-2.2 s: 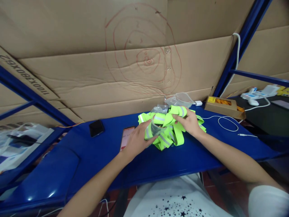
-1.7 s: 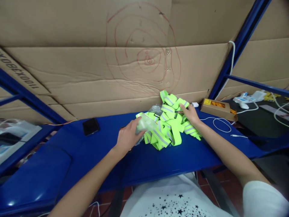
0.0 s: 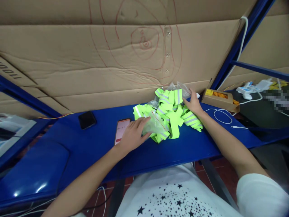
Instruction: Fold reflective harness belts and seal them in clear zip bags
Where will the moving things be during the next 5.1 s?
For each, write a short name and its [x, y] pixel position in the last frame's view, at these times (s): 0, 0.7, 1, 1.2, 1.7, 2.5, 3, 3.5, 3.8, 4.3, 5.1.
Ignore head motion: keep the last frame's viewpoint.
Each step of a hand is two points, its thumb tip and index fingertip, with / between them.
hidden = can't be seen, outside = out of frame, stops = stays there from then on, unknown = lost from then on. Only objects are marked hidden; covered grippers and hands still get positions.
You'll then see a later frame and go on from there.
clear zip bag: [154, 124] [150, 131] [149, 133] [147, 126] [146, 128] [149, 128] [141, 123] [108, 101] [117, 95] [112, 108] [115, 111]
clear zip bag: [154, 104] [154, 104] [154, 104] [154, 103] [153, 88] [157, 78] [159, 70] [134, 97] stops
clear zip bag: [181, 89] [181, 89] [181, 89] [181, 89] hidden hidden [163, 75] [139, 87] [125, 93] [104, 103] [104, 103]
right hand: [181, 98]/[189, 89] [163, 124]/[156, 121] [161, 128]/[154, 125] [156, 107]/[150, 101] [163, 85]/[160, 81] unknown

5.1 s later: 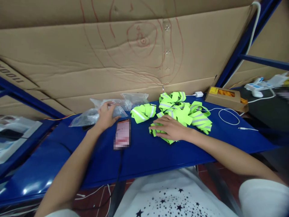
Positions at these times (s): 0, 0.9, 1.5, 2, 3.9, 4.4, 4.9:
neon reflective harness belt: [143, 112] [143, 112] [141, 113] [138, 105] [165, 107] [157, 132] [158, 124]
clear zip bag: [113, 113] [101, 121] [96, 125] stops
left hand: [120, 114]/[119, 104] [120, 113]/[125, 111] [138, 119]/[138, 110] [135, 110]/[136, 103] [156, 79]/[160, 82] [158, 117]/[151, 118] [167, 117]/[162, 120]
right hand: [157, 135]/[150, 128] [158, 136]/[151, 129] [157, 136]/[151, 129] [158, 135]/[151, 129] [167, 104]/[169, 99] [177, 140]/[166, 128] [176, 119]/[173, 104]

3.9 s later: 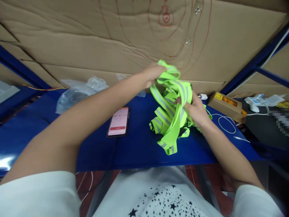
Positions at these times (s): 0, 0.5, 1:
neon reflective harness belt: [174, 102] [161, 128] [168, 120]
left hand: [169, 69]/[173, 74] [163, 111]/[155, 110] [177, 113]/[169, 116]
right hand: [176, 100]/[178, 94] [178, 139]/[170, 125] [185, 118]/[188, 101]

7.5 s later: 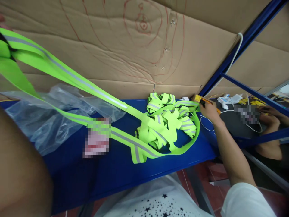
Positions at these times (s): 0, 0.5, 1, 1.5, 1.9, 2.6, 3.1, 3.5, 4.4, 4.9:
neon reflective harness belt: [140, 130] [143, 131] [148, 133] [146, 129] [144, 129] [140, 123] [143, 116] [148, 108] [113, 82] [104, 83]

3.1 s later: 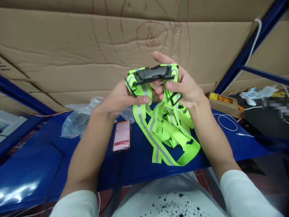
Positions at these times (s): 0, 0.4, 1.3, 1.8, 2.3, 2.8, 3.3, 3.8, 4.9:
neon reflective harness belt: [156, 115] [160, 108] [132, 90] [126, 92] [124, 91] [151, 106] [156, 110] [157, 110] [162, 104]
left hand: [153, 103]/[155, 80] [163, 95]/[162, 84] [122, 58]/[131, 55] [109, 59]/[122, 54] [107, 58]/[108, 54] [158, 85]/[155, 76] [169, 95]/[166, 83] [171, 101]/[165, 80] [172, 109]/[176, 99]
right hand: [160, 85]/[152, 55] [155, 73]/[161, 47] [150, 106]/[150, 105] [150, 112]/[147, 111] [161, 113]/[165, 117] [165, 80]/[154, 57] [160, 79]/[155, 72] [160, 84]/[158, 84] [170, 86]/[170, 59]

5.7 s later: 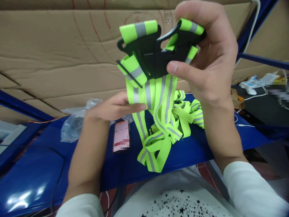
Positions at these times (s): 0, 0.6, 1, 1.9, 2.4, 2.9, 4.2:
neon reflective harness belt: [156, 84] [153, 95] [153, 102] [149, 106] [150, 103] [146, 101] [144, 98]
left hand: [147, 113]/[151, 104] [155, 97]/[159, 91] [164, 96]/[165, 93] [155, 93]/[157, 84] [157, 91]/[161, 90] [147, 72]/[156, 72] [142, 83]/[142, 67]
right hand: [169, 64]/[178, 7] [159, 71]/[157, 34] [159, 74]/[157, 62] [154, 99]/[145, 78] [154, 86]/[144, 71] [157, 86]/[139, 70] [147, 92]/[137, 82]

